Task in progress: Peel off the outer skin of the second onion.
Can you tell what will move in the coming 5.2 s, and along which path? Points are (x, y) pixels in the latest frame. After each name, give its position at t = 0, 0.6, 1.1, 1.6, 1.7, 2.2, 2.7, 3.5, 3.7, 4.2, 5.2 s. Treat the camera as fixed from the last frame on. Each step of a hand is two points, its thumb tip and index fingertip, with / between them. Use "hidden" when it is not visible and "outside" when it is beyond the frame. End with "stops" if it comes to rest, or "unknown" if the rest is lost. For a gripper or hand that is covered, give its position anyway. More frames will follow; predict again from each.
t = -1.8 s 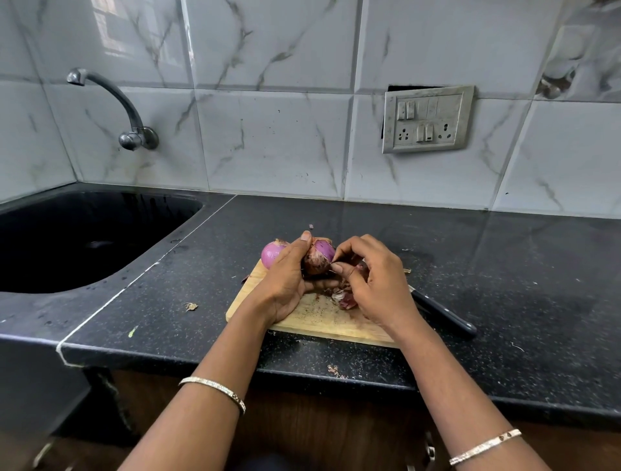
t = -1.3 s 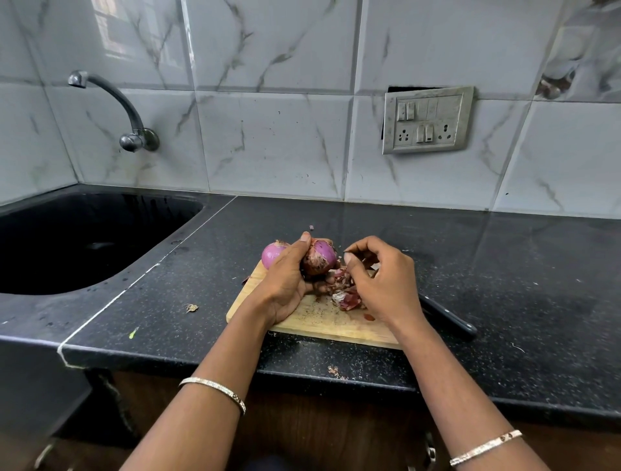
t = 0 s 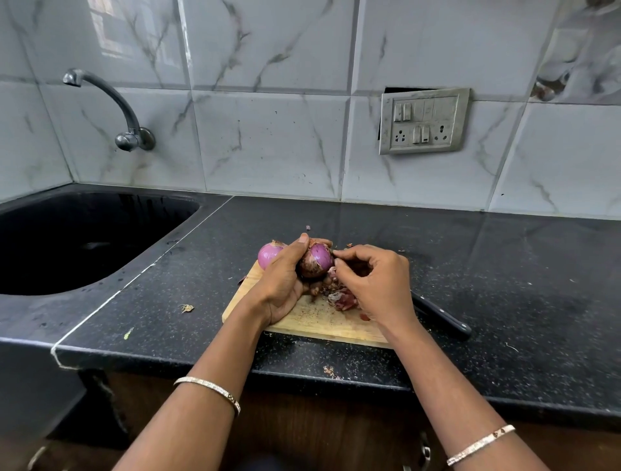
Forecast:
right hand: (338, 262)/(334, 252) (336, 263)/(333, 254) (331, 265)/(333, 250) (337, 265)/(336, 255) (337, 266)/(336, 257) (342, 263)/(338, 259) (337, 263)/(334, 256) (351, 258)/(350, 255) (333, 261)/(333, 255) (339, 261)/(340, 262) (342, 261)/(340, 258)

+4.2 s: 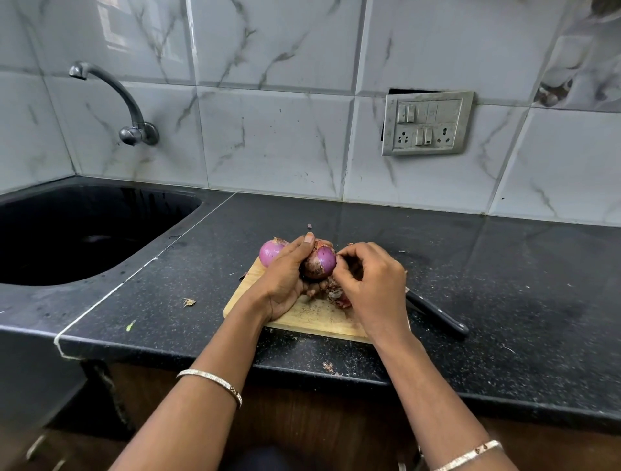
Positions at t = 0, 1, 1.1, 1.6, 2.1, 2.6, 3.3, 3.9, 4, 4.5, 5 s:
partly peeled red onion: (319, 261) (322, 264) (323, 264) (323, 265) (325, 267) (328, 266) (329, 261) stops
left hand: (314, 234)/(329, 246) (318, 238)/(338, 248) (318, 238)/(338, 248) (325, 241)/(335, 246) (325, 247)/(337, 252) (330, 247)/(337, 246) (329, 251)/(337, 240) (331, 254)/(338, 242) (331, 254)/(338, 242) (330, 253)/(338, 244) (320, 249)/(335, 242)
right hand: (341, 260)/(341, 260) (343, 259)/(341, 257) (344, 260)/(343, 260) (337, 255)/(339, 246) (342, 259)/(338, 254) (349, 254)/(345, 253) (348, 252)/(349, 244) (352, 258)/(351, 259) (356, 256)/(355, 257) (356, 255)/(352, 252) (360, 253)/(361, 236)

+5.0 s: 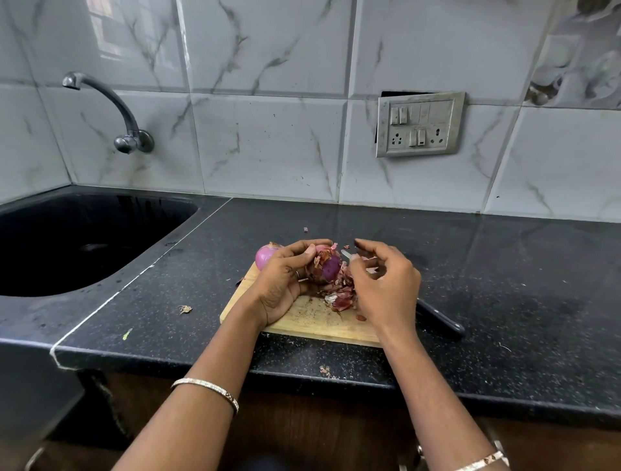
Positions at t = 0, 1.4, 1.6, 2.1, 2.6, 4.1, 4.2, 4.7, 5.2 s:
left hand: (315, 253)/(330, 245) (322, 258)/(335, 249) (324, 258)/(336, 249) (332, 257)/(340, 252) (331, 265)/(336, 246) (305, 260)/(329, 252) stops
right hand: (355, 255)/(355, 239) (343, 258)/(339, 256) (346, 259)/(343, 259) (350, 254)/(347, 255) (341, 254)/(343, 252) (356, 256)/(355, 253) (359, 254)/(360, 253) (329, 259)/(333, 250) (338, 260)/(335, 256)

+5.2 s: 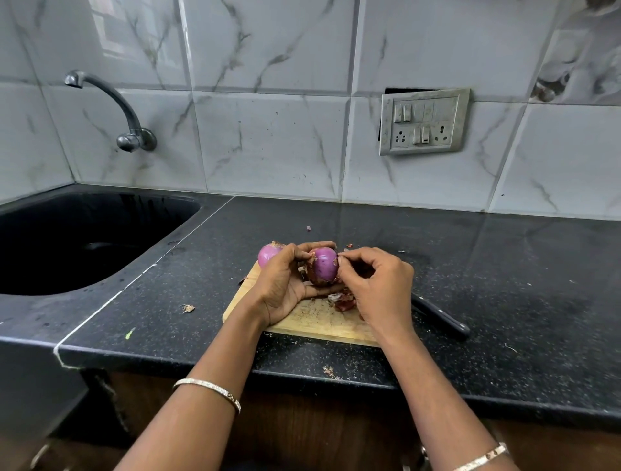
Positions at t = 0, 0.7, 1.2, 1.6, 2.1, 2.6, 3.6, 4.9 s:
left hand: (307, 259)/(331, 254) (309, 260)/(331, 254) (310, 260)/(332, 253) (304, 258)/(327, 249) (301, 252)/(322, 246) (304, 248)/(324, 247) (319, 237)/(323, 245) (311, 241)/(325, 252)
right hand: (341, 260)/(338, 256) (339, 260)/(337, 257) (343, 261)/(342, 261) (358, 255)/(358, 255) (336, 257)/(338, 255) (341, 262)/(339, 261) (335, 261)/(335, 258) (330, 264)/(332, 258)

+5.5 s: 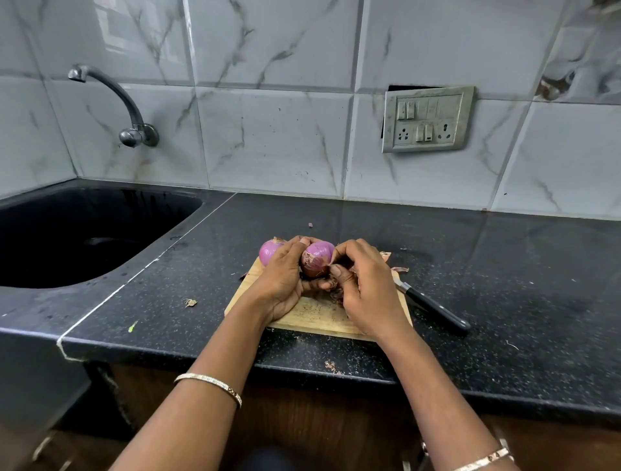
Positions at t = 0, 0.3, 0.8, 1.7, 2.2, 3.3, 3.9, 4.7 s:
partly peeled red onion: (317, 258) (313, 254) (324, 256) (331, 254) (332, 259) (331, 259) (333, 263) (333, 256)
left hand: (310, 238)/(324, 246) (304, 237)/(314, 243) (309, 234)/(331, 246) (333, 259)/(337, 241) (340, 284)/(338, 243) (340, 282)/(332, 244) (341, 287)/(335, 249) (337, 272)/(332, 241)
right hand: (333, 267)/(332, 265) (350, 265)/(345, 257) (331, 267)/(336, 262) (342, 256)/(345, 240) (347, 251)/(347, 243) (358, 252)/(354, 254) (353, 256)/(352, 256) (369, 256)/(363, 243)

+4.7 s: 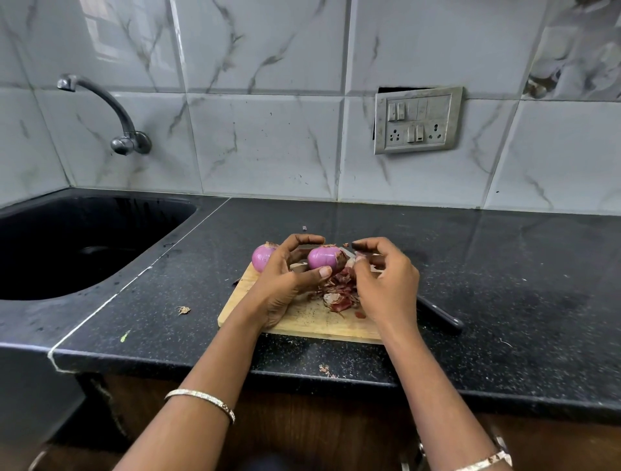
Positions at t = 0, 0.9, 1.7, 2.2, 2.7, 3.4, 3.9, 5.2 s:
partly peeled red onion: (326, 259) (325, 259) (316, 260) stops
left hand: (330, 274)/(325, 244) (333, 271)/(329, 245) (312, 252)/(327, 249) (310, 249)/(326, 247) (309, 247)/(326, 247) (307, 246)/(326, 248) (312, 244)/(325, 251) (316, 241)/(321, 255)
right hand: (361, 258)/(355, 245) (357, 250)/(347, 243) (329, 259)/(332, 257) (330, 263)/(331, 262) (327, 263)/(329, 263) (326, 262)/(330, 259) (326, 262)/(329, 253) (332, 265)/(333, 263)

